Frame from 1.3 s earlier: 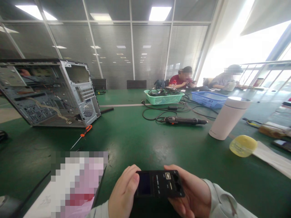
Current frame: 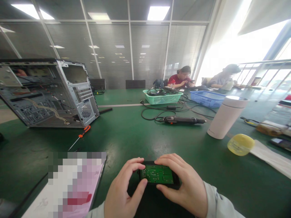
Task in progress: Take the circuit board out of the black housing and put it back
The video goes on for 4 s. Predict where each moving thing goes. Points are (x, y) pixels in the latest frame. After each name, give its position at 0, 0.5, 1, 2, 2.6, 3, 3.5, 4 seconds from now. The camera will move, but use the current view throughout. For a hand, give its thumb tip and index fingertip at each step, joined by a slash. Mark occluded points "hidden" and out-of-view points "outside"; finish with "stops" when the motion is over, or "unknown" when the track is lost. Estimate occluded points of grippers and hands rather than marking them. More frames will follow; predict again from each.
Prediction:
green circuit board with display: (157, 174) (157, 174) (158, 175) (158, 177) (156, 174) (153, 184) (152, 191) (141, 171)
black housing: (159, 179) (159, 180) (160, 182) (161, 183) (163, 184) (170, 188) (174, 190) (162, 179)
left hand: (142, 178)/(145, 170) (142, 179)/(143, 168) (141, 179)/(145, 171) (141, 181)/(145, 172) (137, 178)/(141, 170) (155, 201)/(151, 174) (161, 207)/(149, 185) (133, 168)/(140, 173)
right hand: (162, 182)/(155, 166) (162, 182)/(157, 167) (161, 183)/(158, 166) (155, 193)/(157, 170) (164, 181)/(160, 171) (163, 191)/(158, 179) (159, 201)/(158, 185) (158, 176)/(157, 163)

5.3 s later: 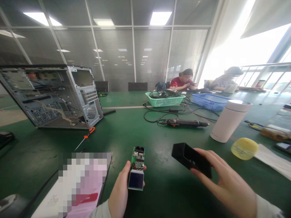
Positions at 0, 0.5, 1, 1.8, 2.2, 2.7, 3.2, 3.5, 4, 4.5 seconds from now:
green circuit board with display: (137, 168) (138, 169) (140, 169) (150, 179) (151, 180) (150, 181) (150, 181) (150, 181) (156, 193) (155, 183)
black housing: (191, 160) outside stops
left hand: (132, 156)/(145, 168) (134, 157)/(145, 170) (133, 163)/(140, 163) (143, 176)/(153, 168) (140, 178)/(147, 171) (142, 179)/(148, 172) (142, 175)/(150, 174) (143, 175)/(150, 174) (155, 202)/(156, 183) (154, 190)/(155, 177)

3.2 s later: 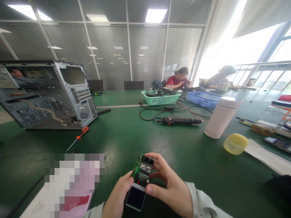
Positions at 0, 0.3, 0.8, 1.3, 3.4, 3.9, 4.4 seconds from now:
green circuit board with display: (140, 181) (141, 181) (147, 193) (146, 183) outside outside hidden
left hand: (135, 174)/(144, 173) (137, 174)/(144, 173) (148, 201)/(150, 182) (147, 189)/(148, 176) (139, 182)/(147, 180) (139, 183)/(146, 179) (140, 185)/(145, 169)
right hand: (146, 189)/(145, 159) (143, 185)/(144, 159) (147, 171)/(143, 167) (143, 197)/(142, 172) unknown

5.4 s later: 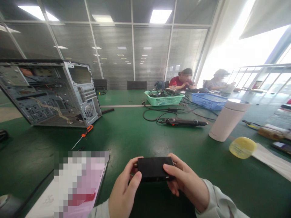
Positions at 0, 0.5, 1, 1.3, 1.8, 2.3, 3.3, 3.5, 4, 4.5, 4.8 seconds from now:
black housing: (156, 169) (159, 175) (159, 174) (158, 174) (157, 174) (159, 168) (158, 168) (158, 168) (157, 168) (157, 168) (156, 177)
left hand: (138, 169)/(142, 159) (147, 180)/(147, 173) (140, 171)/(145, 172) (138, 168)/(145, 169) (137, 168)/(143, 165) (145, 178)/(144, 163) (145, 178)/(144, 163) (145, 178)/(144, 163) (143, 176)/(142, 163) (142, 173)/(143, 162) (145, 179)/(142, 164)
right hand: (160, 165)/(164, 166) (166, 161)/(166, 175) (167, 161)/(167, 183) (167, 162)/(166, 183) (166, 161)/(165, 179) (158, 174)/(159, 164) (157, 177)/(159, 165) (156, 177)/(159, 167) (156, 181)/(157, 166) (154, 182)/(161, 160) (163, 167)/(164, 162)

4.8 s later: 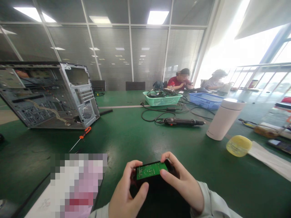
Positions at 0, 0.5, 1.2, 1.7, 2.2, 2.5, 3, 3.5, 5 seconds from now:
green circuit board with display: (151, 171) (158, 176) (159, 178) (155, 174) (146, 175) (135, 173) (131, 168) (132, 171) (136, 172)
black housing: (154, 177) (159, 181) (163, 183) (164, 185) (165, 184) (163, 184) (164, 183) (167, 156) (282, 190)
left hand: (143, 180)/(140, 165) (145, 186)/(147, 174) (146, 181)/(148, 173) (143, 176)/(145, 170) (135, 171)/(139, 171) (132, 164)/(142, 164) (131, 163)/(140, 163) stops
right hand: (160, 167)/(162, 163) (158, 193)/(155, 168) (157, 191)/(158, 172) (164, 177)/(165, 176) (159, 187)/(155, 166) (160, 175)/(156, 166) (160, 162)/(160, 166) (165, 151)/(164, 154) unknown

